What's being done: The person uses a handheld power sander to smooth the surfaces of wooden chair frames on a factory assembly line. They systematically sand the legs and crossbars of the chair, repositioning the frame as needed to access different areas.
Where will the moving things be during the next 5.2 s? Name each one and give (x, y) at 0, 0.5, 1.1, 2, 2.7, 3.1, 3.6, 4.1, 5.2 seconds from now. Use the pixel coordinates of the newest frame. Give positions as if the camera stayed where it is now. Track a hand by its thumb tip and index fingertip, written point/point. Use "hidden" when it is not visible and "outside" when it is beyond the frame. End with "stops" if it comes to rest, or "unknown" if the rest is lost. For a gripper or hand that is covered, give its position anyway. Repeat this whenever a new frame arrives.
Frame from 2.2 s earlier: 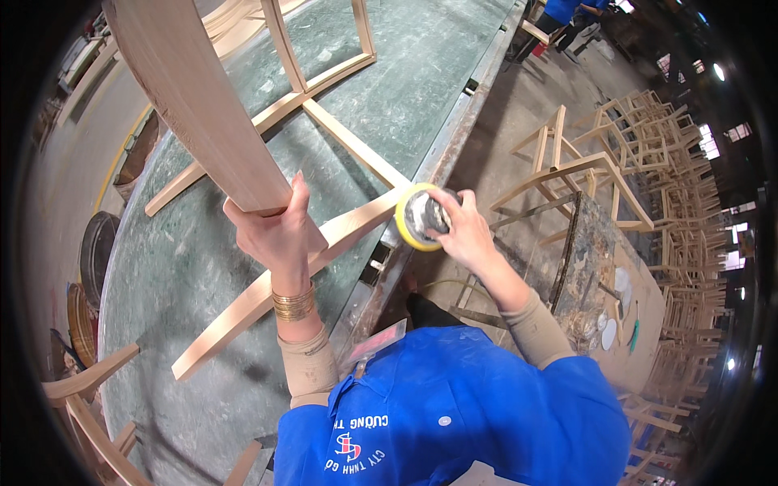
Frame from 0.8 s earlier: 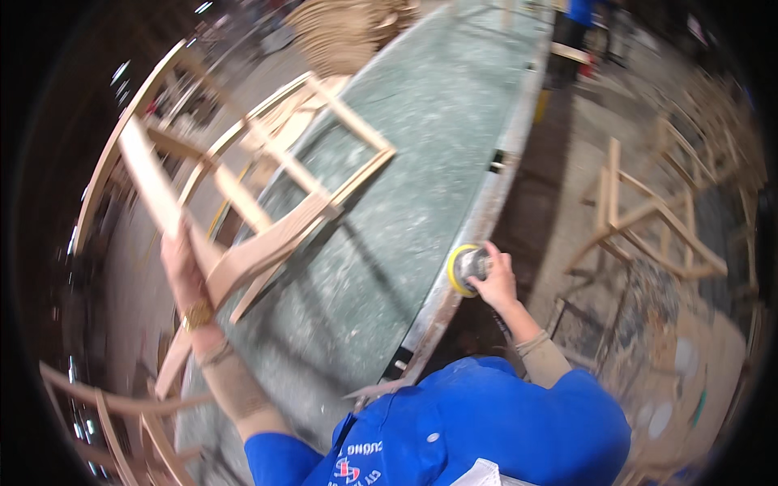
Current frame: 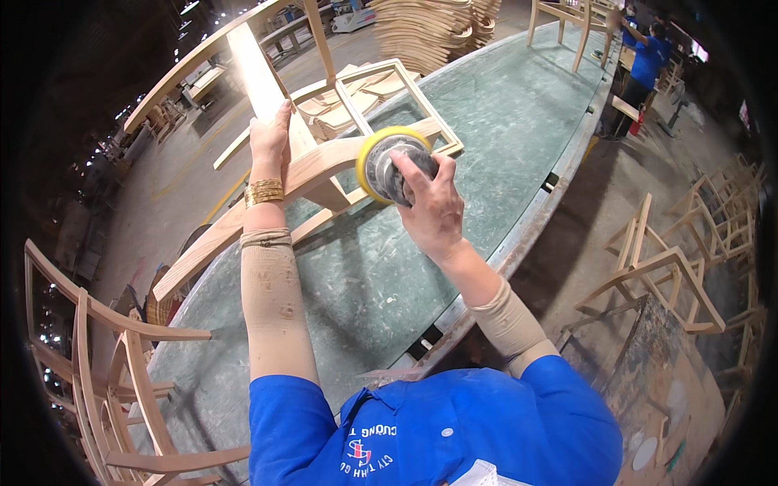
wooden chair frame: (304, 146) (300, 143) (298, 145) (303, 140) (291, 133) (302, 128) (302, 127) (297, 126) (303, 125)
orbital sander with yellow pad: (396, 166) (419, 166) (445, 190) (455, 157) (428, 163) (440, 146) (400, 143) (404, 146) (451, 153)
left hand: (289, 99)/(275, 114) (283, 102)/(265, 116) (281, 102)/(262, 119) (286, 99)/(269, 115) (267, 98)/(257, 111) (279, 98)/(270, 108) (283, 94)/(274, 106) (275, 95)/(265, 105) (267, 102)/(259, 112)
right hand: (403, 198)/(396, 154) (421, 194)/(427, 149) (448, 201)/(446, 154) (464, 174)/(470, 122) (422, 190)/(443, 154) (434, 171)/(462, 139) (409, 171)/(404, 119) (402, 175)/(410, 147) (457, 179)/(450, 130)

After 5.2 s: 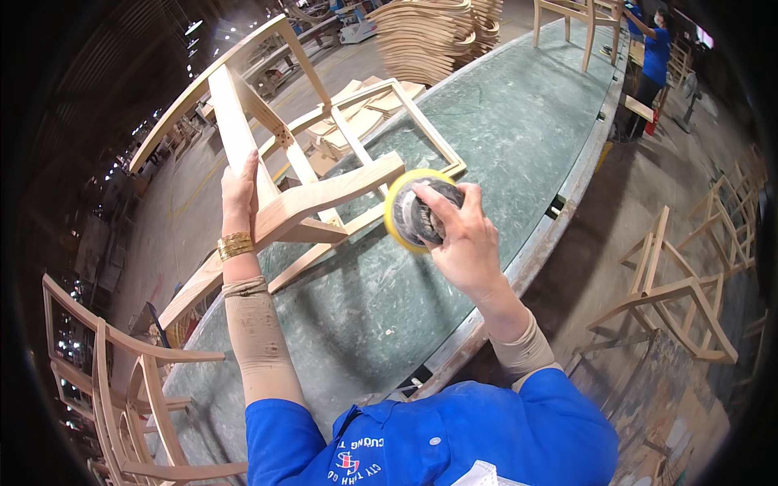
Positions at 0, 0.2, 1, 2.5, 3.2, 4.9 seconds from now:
wooden chair frame: (292, 168) (295, 163) (306, 153) (303, 160) (306, 155) (322, 182)
orbital sander with yellow pad: (423, 210) (388, 196) (423, 182) (440, 177) (437, 193) (495, 271)
left hand: (252, 150)/(250, 156) (256, 149)/(252, 156) (251, 151)/(249, 155) (250, 150)/(250, 156) (256, 141)/(255, 144) (257, 152)/(264, 171)
right hand: (434, 236)/(419, 187) (405, 218)/(372, 179) (424, 199)/(447, 150) (445, 190)/(449, 142) (437, 204)/(441, 167) (493, 275)/(521, 237)

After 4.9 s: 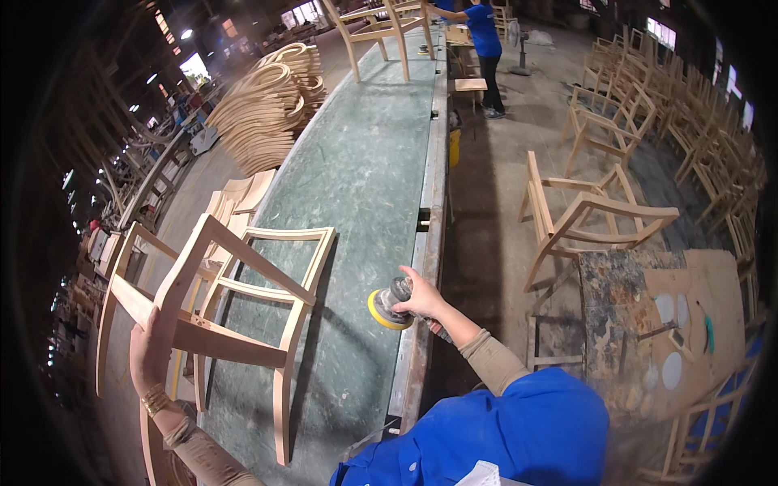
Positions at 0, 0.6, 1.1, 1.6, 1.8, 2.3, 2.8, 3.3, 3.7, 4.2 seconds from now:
wooden chair frame: (213, 310) (208, 330) (222, 315) (205, 328) (199, 327) (199, 327) (195, 325) (195, 327) (203, 320) (201, 322)
orbital sander with yellow pad: (394, 306) (386, 315) (402, 314) (367, 295) (257, 248) (231, 236) (229, 227) (196, 252) (299, 303) (418, 306)
left hand: (153, 307)/(166, 320) (147, 304)/(147, 319) (204, 206)/(197, 229) (153, 272)/(151, 271) (139, 315)/(147, 333) (146, 313)/(151, 334) (146, 314)/(152, 333) (145, 315)/(150, 331) (151, 312)/(149, 323) (146, 309)/(148, 323)
right hand: (393, 310)/(399, 266) (388, 321)/(387, 278) (403, 321)/(405, 280) (373, 304)/(373, 262) (271, 261)/(260, 213) (236, 241)/(216, 197) (237, 240)/(227, 195) (211, 261)/(195, 218) (304, 313)/(295, 264) (420, 313)/(423, 271)

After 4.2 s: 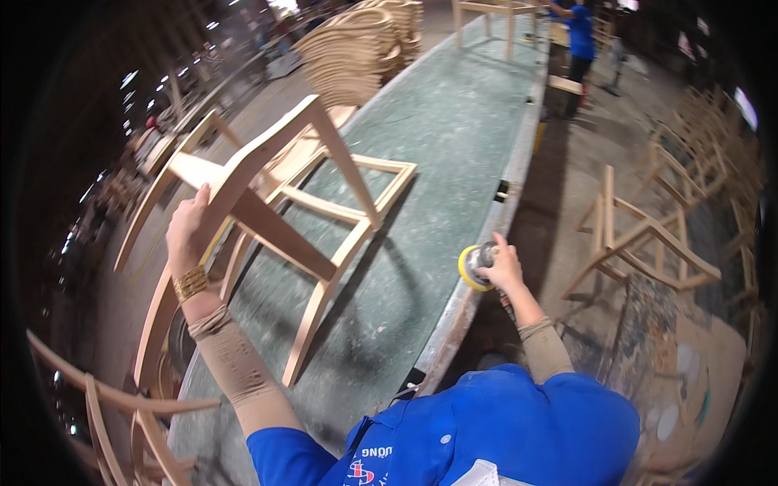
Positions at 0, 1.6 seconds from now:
wooden chair frame: (261, 219) (288, 195)
orbital sander with yellow pad: (479, 265) (456, 186)
left hand: (207, 188)/(200, 207) (238, 203)/(203, 177)
right hand: (479, 272)/(494, 233) (456, 190)/(454, 164)

